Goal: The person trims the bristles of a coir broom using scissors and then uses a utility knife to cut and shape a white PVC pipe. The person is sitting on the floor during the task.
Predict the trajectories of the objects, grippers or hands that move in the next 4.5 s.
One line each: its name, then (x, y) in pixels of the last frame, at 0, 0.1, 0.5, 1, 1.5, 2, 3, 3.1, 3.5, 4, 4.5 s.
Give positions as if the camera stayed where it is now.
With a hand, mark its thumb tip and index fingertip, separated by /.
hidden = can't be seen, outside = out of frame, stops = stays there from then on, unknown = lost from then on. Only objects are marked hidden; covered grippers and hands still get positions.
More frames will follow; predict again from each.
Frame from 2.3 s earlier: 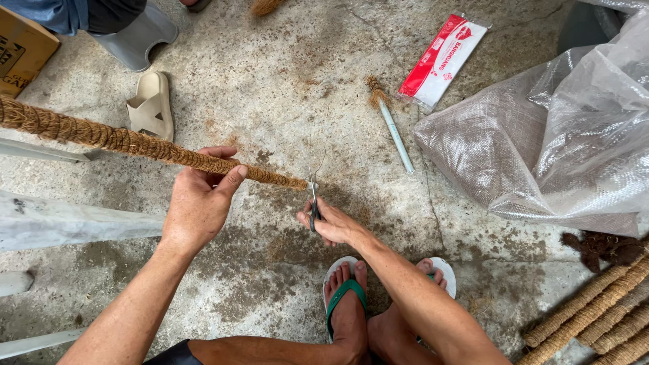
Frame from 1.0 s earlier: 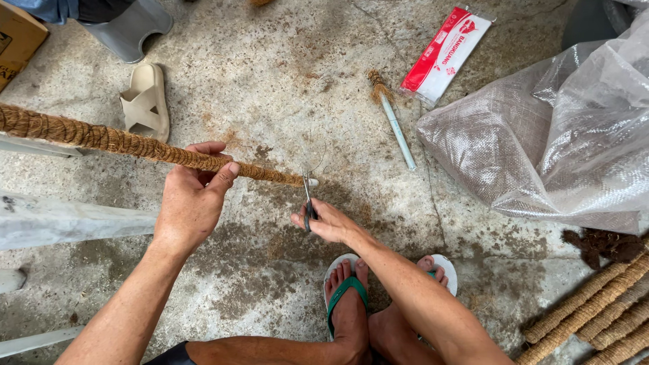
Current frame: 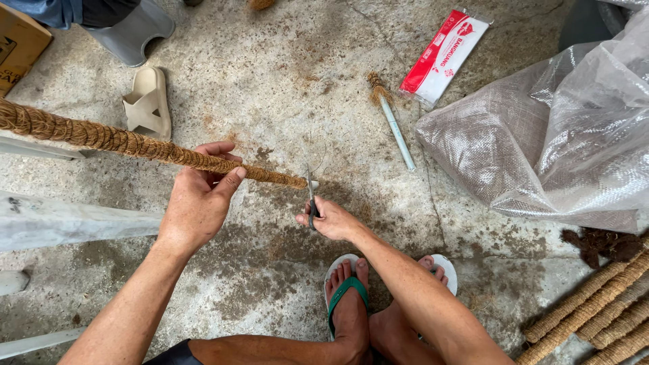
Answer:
coir-wrapped pole: (157, 150) (157, 149) (158, 155) (155, 158) (186, 154) (203, 157) (158, 158) (158, 158) (168, 158) (182, 137) (190, 150)
black-handled scissors: (311, 201) (316, 201) (330, 193) (355, 183) (354, 191) (355, 192) (373, 166) (374, 162) (345, 169) (340, 184) (328, 191)
left hand: (242, 171)/(232, 147) (241, 173)/(229, 150) (234, 173)/(220, 149) (182, 164)/(156, 130) (150, 146)/(132, 133) (148, 145)/(143, 143) (165, 139)/(176, 151) (176, 141)/(184, 150) (226, 146)/(231, 148) (276, 138)/(273, 148) (276, 145)/(275, 156)
right hand: (297, 218)/(308, 215) (299, 216)/(309, 213) (317, 201)/(323, 203) (354, 205)/(370, 183) (353, 210)/(367, 204) (341, 206)/(362, 205) (350, 168)/(366, 165) (352, 164)/(373, 155) (328, 183)/(340, 160) (321, 198)/(335, 188) (309, 202)/(322, 199)

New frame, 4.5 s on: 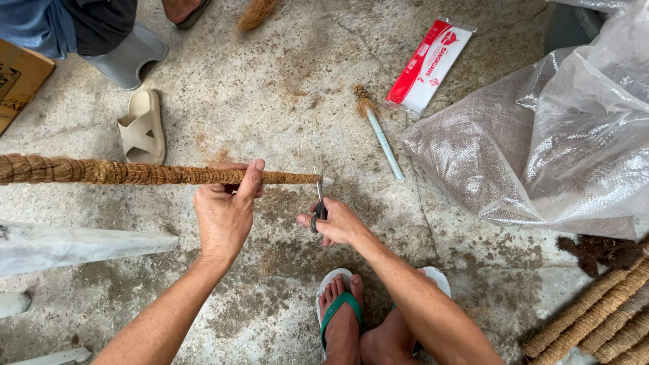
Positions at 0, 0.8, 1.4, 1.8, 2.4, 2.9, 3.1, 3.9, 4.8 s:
black-handled scissors: (319, 205) (324, 203) (327, 201) (318, 209) (321, 204) (322, 203) (321, 203) (314, 207) (306, 217)
right hand: (299, 218)/(315, 213) (305, 209)/(316, 208) (307, 214)/(317, 206) (299, 225)/(315, 210) (301, 214)/(313, 207) (304, 216)/(316, 207) (301, 219)/(315, 204) (294, 224)/(306, 211) (281, 239)/(298, 210)

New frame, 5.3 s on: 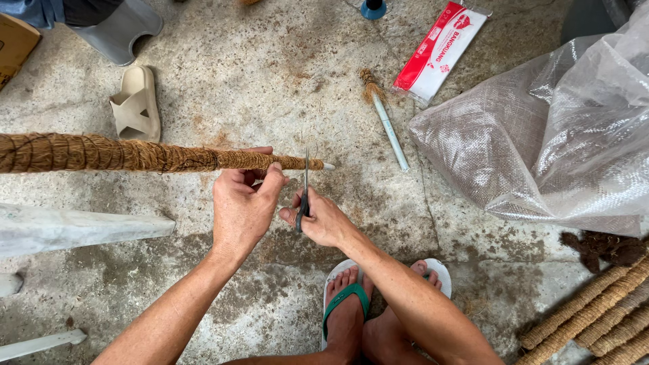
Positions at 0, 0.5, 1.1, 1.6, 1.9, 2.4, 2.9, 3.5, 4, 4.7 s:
coir-wrapped pole: (170, 157) (171, 165) (170, 161) (172, 158) (172, 151) (173, 146) (175, 139) (175, 142) (175, 138) (174, 134)
black-handled scissors: (304, 197) (311, 195) (317, 192) (308, 197) (306, 199) (304, 201) (296, 210) (295, 206) (298, 200) (297, 206)
left hand: (275, 169)/(273, 153) (274, 174)/(277, 157) (276, 174)/(274, 159) (279, 167)/(270, 157) (277, 166)/(266, 151) (272, 161)/(261, 149) (272, 162)/(267, 164) (280, 164)/(273, 151) (276, 165)/(269, 150) (279, 171)/(275, 173)
right hand: (281, 214)/(296, 208) (289, 211)/(302, 204) (293, 210)/(307, 204) (282, 215)/(298, 204) (286, 220)/(298, 210) (282, 224)/(296, 209) (271, 243)/(284, 210) (269, 240)/(287, 207) (271, 230)/(286, 206) (270, 242)/(284, 206)

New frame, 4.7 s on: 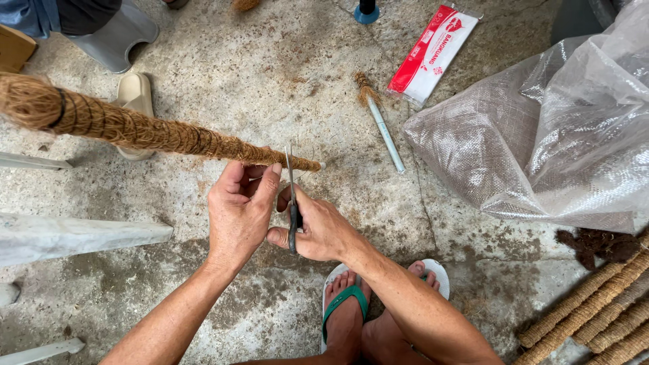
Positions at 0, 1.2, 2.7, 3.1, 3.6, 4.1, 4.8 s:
coir-wrapped pole: (170, 136) (187, 141) (177, 143) (184, 151) (176, 157) (175, 162) (172, 150)
black-handled scissors: (294, 206) (309, 198) (298, 205) stops
left hand: (276, 172)/(272, 173) (281, 175)/(276, 179) (276, 173)/(259, 145) (269, 173)/(257, 150) (256, 174)/(248, 144) (266, 173)/(252, 143) (255, 172)/(236, 132)
right hand: (267, 242)/(282, 206) (280, 235)/(292, 210) (274, 248)/(291, 214) (272, 250)/(288, 214) (264, 247)/(284, 210) (270, 244)/(287, 211) (273, 241)/(288, 210)

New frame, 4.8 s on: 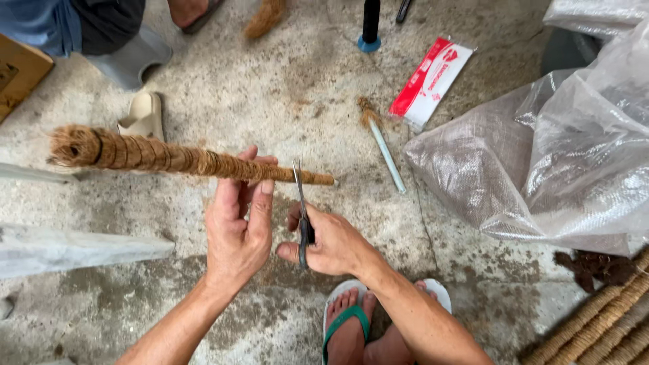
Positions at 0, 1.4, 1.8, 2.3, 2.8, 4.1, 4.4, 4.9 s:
coir-wrapped pole: (193, 162) (173, 161) (164, 156) (167, 144) (173, 144) (178, 149) (184, 148) (194, 148)
black-handled scissors: (303, 218) (313, 215) (317, 219) (319, 215) (318, 216) (312, 215) stops
left hand: (268, 186)/(252, 148) (248, 181)/(241, 150) (248, 178)/(240, 139) (258, 175)/(243, 157) (263, 179)/(250, 157) (269, 182)/(255, 168) (272, 186)/(257, 156) (275, 184)/(269, 157)
right hand: (279, 254)/(293, 224) (295, 246)/(314, 228) (299, 248)/(308, 228) (297, 239)/(312, 223) (294, 240)/(310, 224) (283, 247)/(301, 227) (283, 253)/(305, 229) (284, 248)/(305, 220)

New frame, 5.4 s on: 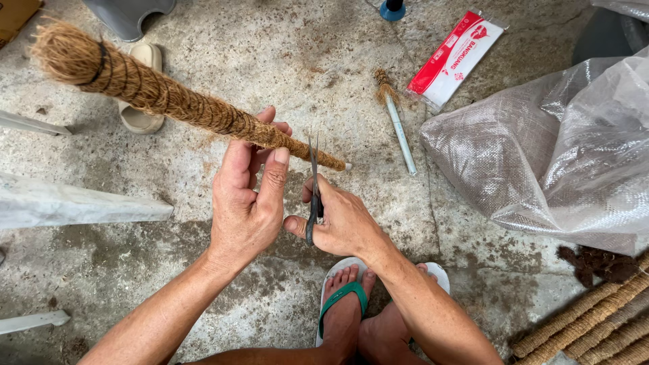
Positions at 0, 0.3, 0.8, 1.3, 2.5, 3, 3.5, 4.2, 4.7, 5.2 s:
coir-wrapped pole: (195, 107) (198, 111) (187, 108) (188, 113) (191, 131) (203, 132) (193, 128) (201, 139) (197, 146) (193, 154)
black-handled scissors: (314, 194) (316, 191) (316, 195) (315, 195) (311, 196) (313, 193) (309, 196) (301, 198) stops
left hand: (285, 156)/(271, 115) (284, 160)/(274, 117) (277, 157)/(264, 117) (276, 159)/(266, 120) (293, 159)/(280, 134) (296, 165)/(285, 136) (289, 158)/(275, 141) (292, 156)/(285, 144) (292, 155)/(280, 143) (290, 154)/(273, 148)
right hand: (285, 228)/(309, 198) (287, 228)/(313, 207) (285, 231)/(308, 198) (283, 224)/(307, 221) (277, 226)/(299, 208) (279, 227)/(311, 217) (275, 226)/(302, 216) (272, 235)/(295, 203) (271, 239)/(293, 200) (267, 236)/(290, 199)

